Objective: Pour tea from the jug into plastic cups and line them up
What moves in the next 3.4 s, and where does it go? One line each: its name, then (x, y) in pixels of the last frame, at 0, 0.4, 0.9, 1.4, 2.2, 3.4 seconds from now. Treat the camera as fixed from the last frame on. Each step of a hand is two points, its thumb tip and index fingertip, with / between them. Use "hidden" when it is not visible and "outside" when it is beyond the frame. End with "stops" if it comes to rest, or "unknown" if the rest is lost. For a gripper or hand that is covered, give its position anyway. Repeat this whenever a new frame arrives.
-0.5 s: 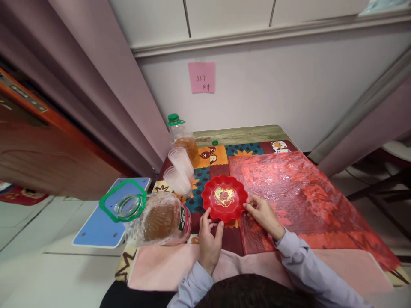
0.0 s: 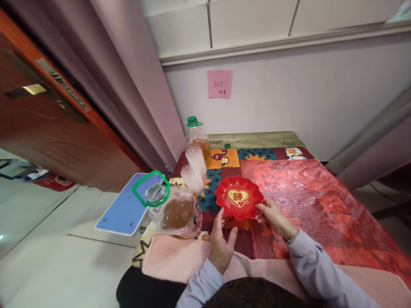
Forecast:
red scalloped plastic dish: (239, 198) (231, 145) (196, 138) (189, 142) (237, 200) (236, 201)
left hand: (232, 228)/(222, 211) (235, 241)/(235, 229) (237, 244)/(238, 235) (237, 243)/(238, 235) (227, 217)/(215, 204) (226, 225)/(216, 212)
right hand: (253, 206)/(257, 206) (241, 162)/(245, 158) (208, 156)/(209, 142) (206, 156)/(208, 141) (251, 203)/(257, 207) (255, 206)/(262, 194)

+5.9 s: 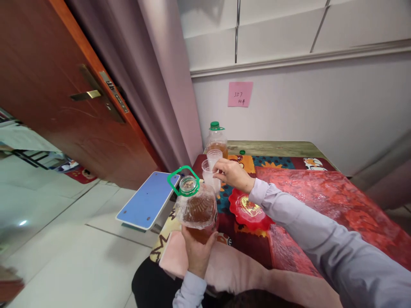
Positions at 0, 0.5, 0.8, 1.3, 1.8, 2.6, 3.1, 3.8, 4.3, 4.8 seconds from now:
clear plastic cup: (210, 172) (255, 199) stops
left hand: (214, 232)/(188, 219) (217, 227)/(189, 214) (232, 253)/(220, 244) (250, 230)/(234, 210) (251, 233)/(241, 215) (249, 232)/(239, 216) (250, 232)/(239, 217) (263, 222)/(261, 236) (263, 185)/(273, 219) (239, 260)/(234, 251)
right hand: (214, 175)/(214, 175) (259, 201)/(260, 204) (261, 209)/(258, 197) (274, 210)/(274, 201) (275, 210)/(275, 201) (275, 211)/(274, 204) (279, 209)/(279, 202) (292, 204)/(283, 213) (305, 187)/(281, 210) (261, 219)/(253, 219)

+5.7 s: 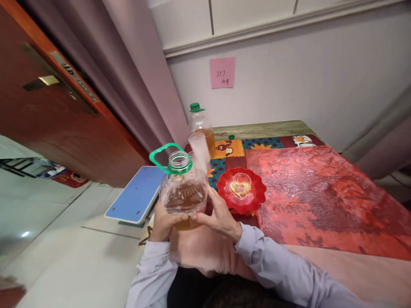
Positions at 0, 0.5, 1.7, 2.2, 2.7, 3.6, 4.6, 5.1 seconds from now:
open tea jug with green handle: (184, 193) (198, 204) (205, 208) stops
left hand: (190, 214)/(178, 183) (202, 228)/(180, 196) (210, 219)/(196, 195) (209, 221)/(195, 195) (210, 219)/(197, 195) (208, 217)/(196, 196) (208, 216)/(195, 191) (208, 215)/(195, 189)
right hand: (188, 221)/(198, 179) (215, 237)/(218, 181) (224, 207)/(221, 185) (223, 207)/(219, 188) (225, 206)/(220, 188) (226, 204)/(220, 189) stops

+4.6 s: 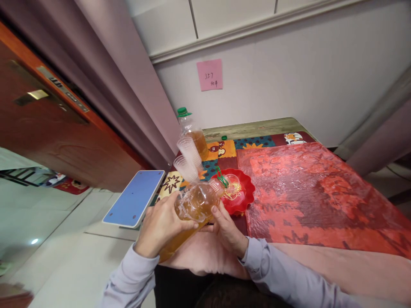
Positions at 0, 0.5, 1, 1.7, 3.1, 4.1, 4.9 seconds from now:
open tea jug with green handle: (192, 210) (192, 210) (192, 210) (192, 210) (193, 209) (188, 202) (164, 210)
left hand: (195, 220)/(183, 196) (195, 219)/(183, 194) (196, 219)/(184, 195) (197, 219)/(185, 195) (194, 219)/(183, 192) (192, 217)/(175, 188) (168, 222)/(162, 210)
right hand: (211, 206)/(208, 192) (212, 205)/(209, 191) (211, 206)/(208, 191) (212, 206)/(208, 192) (212, 206)/(209, 192) (190, 214)/(205, 175) (228, 190)/(234, 170)

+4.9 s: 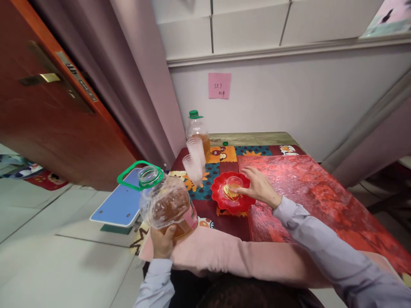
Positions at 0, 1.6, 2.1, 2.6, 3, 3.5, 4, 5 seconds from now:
clear plastic cup: (234, 187) (308, 153) (307, 154) (309, 156) stops
clear plastic cup: hidden hidden hidden hidden (191, 168) (192, 166) (220, 160) (234, 187)
right hand: (233, 190)/(238, 172) (302, 151)/(313, 153) (299, 149)/(310, 153) (263, 145)/(263, 143) (199, 167)/(196, 165) (196, 167)/(195, 169) (224, 164)/(224, 166) (204, 211)/(205, 196)

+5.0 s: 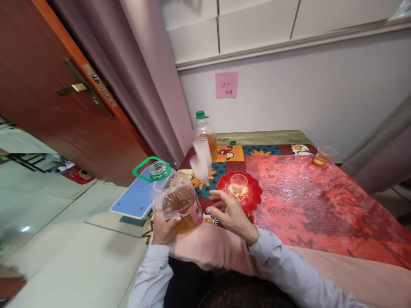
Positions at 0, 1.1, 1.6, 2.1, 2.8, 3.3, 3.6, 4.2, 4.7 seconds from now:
open tea jug with green handle: (176, 201) (175, 201) (175, 202) (176, 202) (203, 189) (210, 190) (209, 192) (204, 196) (203, 198)
left hand: (180, 216)/(169, 195) (183, 214)/(169, 193) (182, 213)/(167, 193) (184, 213)/(170, 195) (208, 207)/(190, 181) (213, 208)/(200, 179) (209, 206)/(198, 179) (203, 209)/(195, 181) (203, 208)/(196, 181)
right hand: (207, 208)/(209, 194) (260, 188)/(258, 189) (261, 186)/(260, 189) (263, 179)/(266, 174) (212, 209)/(212, 180) (219, 203)/(219, 181) (219, 202)/(218, 182) (223, 198)/(216, 186) (226, 194)/(214, 189)

